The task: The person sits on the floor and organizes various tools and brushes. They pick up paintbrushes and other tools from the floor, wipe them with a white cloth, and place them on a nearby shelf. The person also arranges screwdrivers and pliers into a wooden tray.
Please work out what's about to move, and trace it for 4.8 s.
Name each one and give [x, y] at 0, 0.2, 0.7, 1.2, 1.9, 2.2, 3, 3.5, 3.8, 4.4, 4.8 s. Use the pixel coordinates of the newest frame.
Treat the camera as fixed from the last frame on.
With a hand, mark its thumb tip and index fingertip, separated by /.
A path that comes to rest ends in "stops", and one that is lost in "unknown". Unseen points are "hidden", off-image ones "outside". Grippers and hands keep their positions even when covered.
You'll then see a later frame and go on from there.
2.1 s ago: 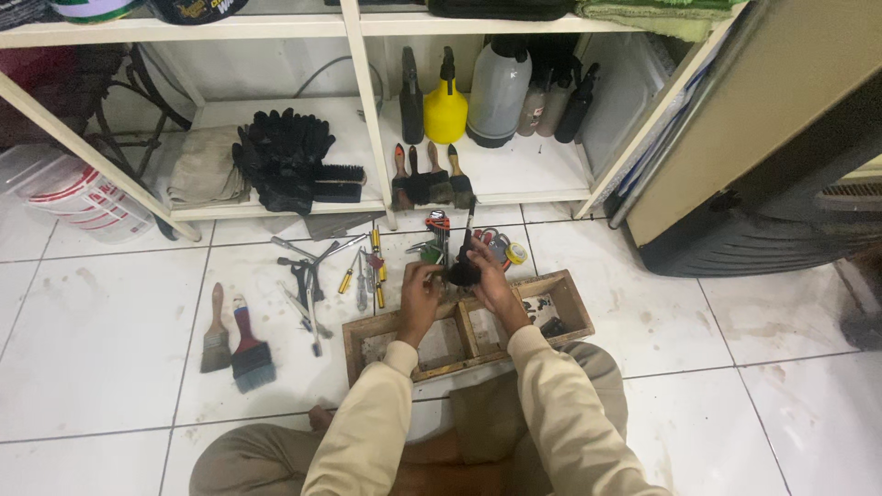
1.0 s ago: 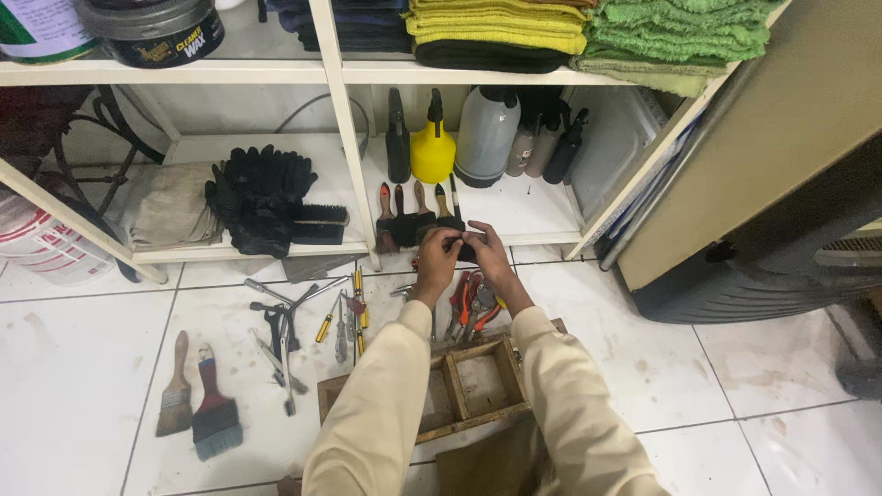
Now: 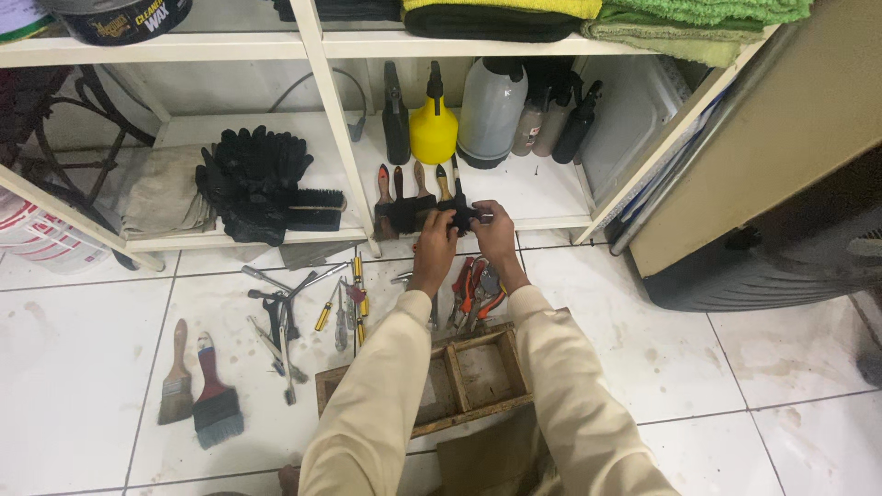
wide red-handled paintbrush: [215, 395] [215, 395] [215, 395] [215, 395] [215, 395] [215, 395] [220, 387] [236, 376] [256, 342] [363, 292] [426, 284]
left hand: [453, 229]/[455, 212] [455, 233]/[460, 217] [455, 249]/[463, 229] [415, 279]/[423, 280] [281, 367]/[285, 354] [218, 388]/[220, 372] [174, 423]/[177, 422] [200, 409]/[197, 404] [227, 385]/[222, 368] [348, 326]/[336, 308] [413, 317]/[398, 297]
right hand: [472, 219]/[474, 204] [478, 222]/[478, 206] [485, 232]/[483, 208] [473, 265]/[474, 273] [337, 323]/[338, 325] [265, 357]/[266, 358] [188, 408]/[199, 385] [200, 412]/[199, 383] [226, 374]/[224, 344] [354, 319]/[367, 295] [433, 307]/[448, 293]

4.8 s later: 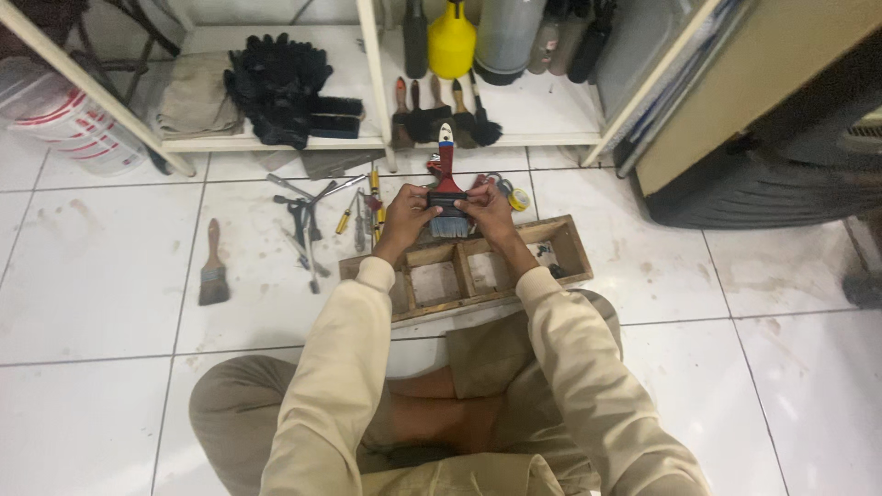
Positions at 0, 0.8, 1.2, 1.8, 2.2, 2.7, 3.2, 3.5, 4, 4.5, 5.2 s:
wide red-handled paintbrush: [446, 192] [447, 205] [457, 195] [480, 181] [521, 156] [540, 130] [524, 131] [525, 127] [525, 125] [522, 125] [523, 131]
left hand: [437, 206]/[424, 190] [444, 213]/[433, 199] [451, 203]/[445, 186] [477, 192]/[469, 169] [519, 170]/[510, 148] [536, 143]/[526, 124] [515, 147]/[513, 130] [515, 150]/[517, 134] [516, 154]/[516, 135] [514, 157]/[512, 135] [485, 179]/[488, 171]
right hand: [455, 201]/[469, 191] [460, 208]/[460, 197] [466, 206]/[468, 188] [489, 191]/[504, 161] [539, 166]/[545, 149] [554, 145]/[559, 132] [541, 145]/[543, 133] [537, 144]/[542, 136] [531, 141]/[538, 134] [533, 138]/[538, 137] [496, 186]/[497, 180]

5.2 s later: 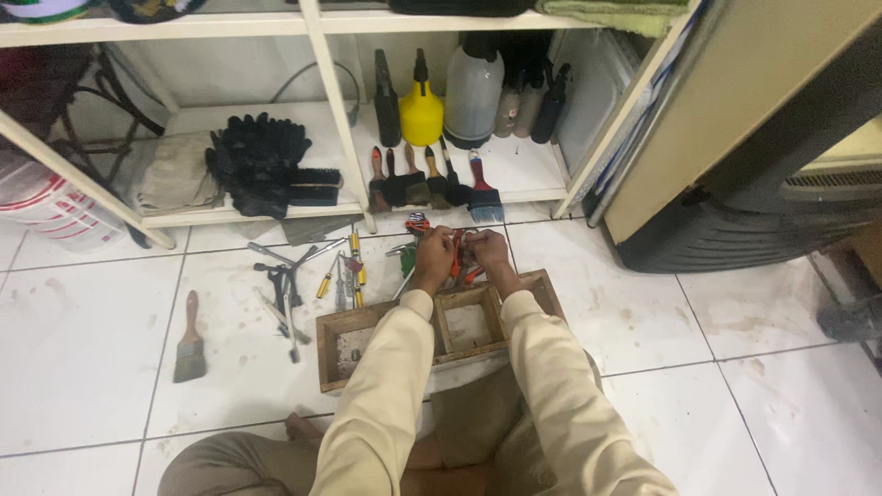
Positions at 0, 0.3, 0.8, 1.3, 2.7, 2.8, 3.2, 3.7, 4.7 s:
wooden-handled paintbrush: [190, 340] [190, 340] [190, 340] [190, 340] [214, 338] [218, 329] [267, 282] [354, 251] [446, 257]
left hand: [449, 241]/[452, 234] [423, 249]/[423, 245] [350, 285]/[351, 290] [223, 328]/[242, 330] [194, 359]/[198, 360] [203, 350]/[205, 351] [261, 315]/[249, 305] [341, 262]/[345, 268] [445, 273]/[438, 263]
right hand: [462, 245]/[463, 239] [435, 246]/[435, 239] [360, 299]/[364, 294] [264, 324]/[262, 323] [189, 356]/[203, 347] [195, 348]/[206, 337] [259, 299]/[263, 285] [352, 272]/[358, 254] [451, 277]/[457, 255]

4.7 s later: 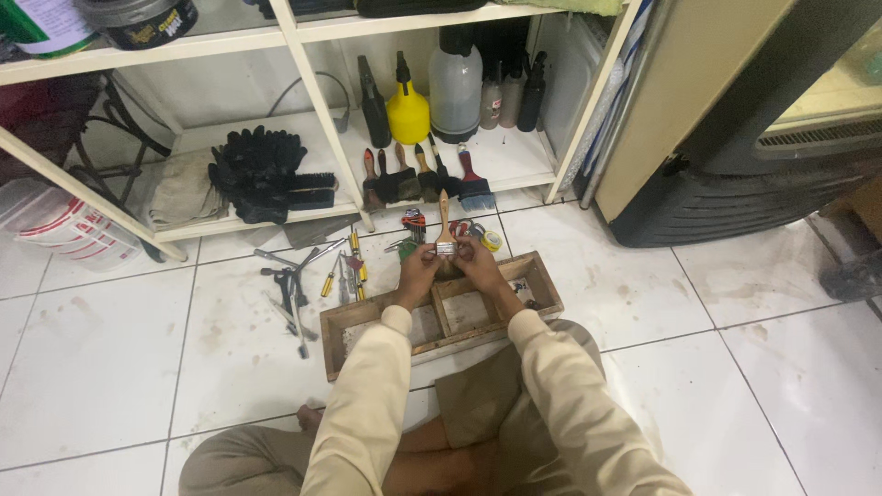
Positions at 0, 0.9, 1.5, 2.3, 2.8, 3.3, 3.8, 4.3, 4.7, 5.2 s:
wooden-handled paintbrush: [445, 241] [449, 237] [489, 171] [472, 170] stops
left hand: [443, 254]/[437, 246] [431, 247]/[434, 240] [430, 250]/[436, 248] [467, 205]/[466, 187] [464, 202]/[466, 179] [466, 208]/[465, 183] [444, 222]/[440, 222] [334, 264]/[339, 273] [256, 316]/[255, 315] [278, 326]/[274, 331]
right hand: [449, 257]/[453, 237] [456, 247]/[461, 232] [494, 181]/[495, 172] [482, 173]/[486, 168] [482, 170]/[489, 173] [484, 173]/[491, 175] [497, 179]/[496, 174] [381, 236]/[387, 239] [297, 281]/[292, 282] [291, 321]/[298, 316]

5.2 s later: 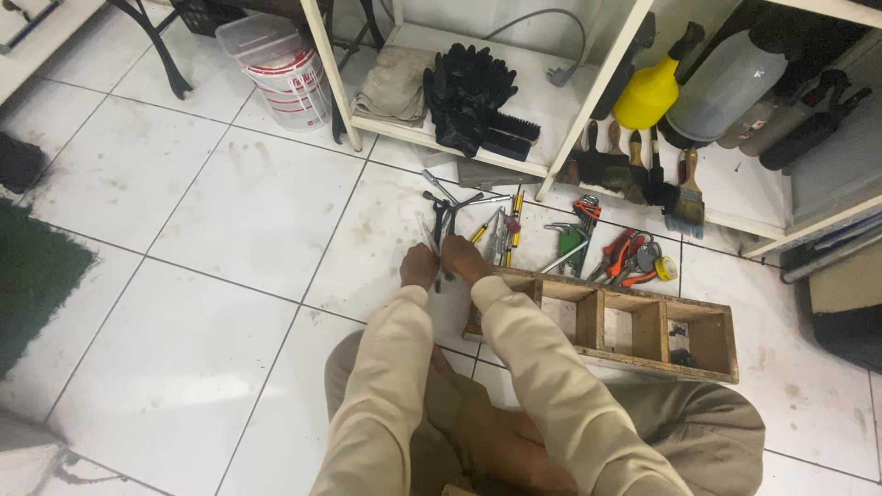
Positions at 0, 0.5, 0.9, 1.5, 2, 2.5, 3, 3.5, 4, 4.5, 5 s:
slim white toothbrush-style brush: [444, 240] [444, 239] [451, 228] [448, 225] [460, 227] [533, 194] [654, 197] [693, 194] [689, 179] [667, 176] [675, 172]
left hand: [432, 255]/[424, 257] [428, 266]/[421, 270] [432, 258]/[426, 263] [444, 224]/[446, 223] [451, 225]/[451, 224] [505, 212]/[509, 208] [610, 219]/[603, 221] [701, 213]/[701, 211] [674, 189]/[686, 182] [660, 192]/[675, 181] [668, 192]/[673, 182]
right hand: [446, 256]/[450, 254] [439, 261]/[444, 260] [438, 244]/[450, 239] [453, 231]/[450, 230] [477, 241]/[477, 234] [561, 227]/[562, 218] [671, 239]/[675, 231] [710, 221]/[718, 214] [705, 193]/[712, 187] [686, 188]/[688, 186] [692, 191]/[695, 189]

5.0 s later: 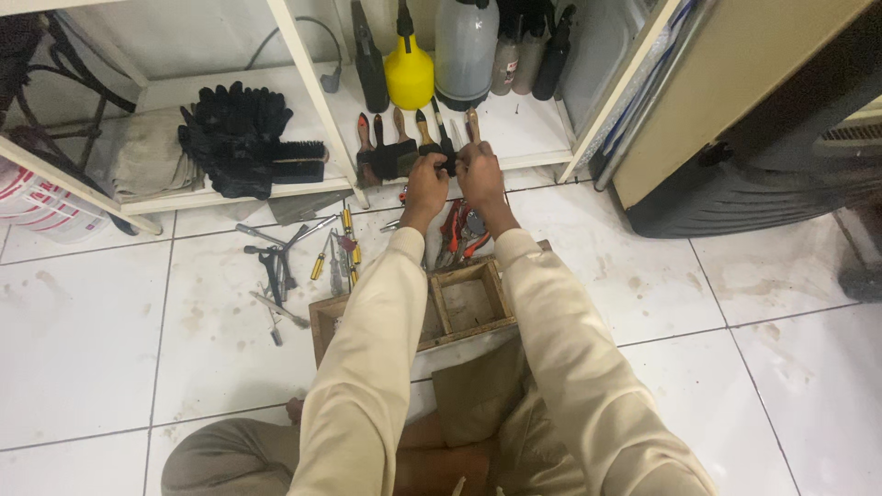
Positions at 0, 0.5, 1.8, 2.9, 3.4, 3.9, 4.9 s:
slim grey toothbrush-style brush: [280, 309] [280, 309] [268, 329] [277, 284] [312, 284] [310, 277] [301, 272]
left hand: [442, 168]/[444, 156] [379, 207]/[379, 196] [256, 353]/[254, 356] [263, 322]/[271, 307] [292, 332]/[298, 305] [301, 331]/[300, 298] [309, 328]/[300, 300]
right hand: [459, 160]/[462, 156] [386, 205]/[384, 201] [276, 342]/[282, 339] [282, 300]/[285, 298] [316, 299]/[313, 296] [312, 293]/[310, 290] [313, 301]/[312, 296]

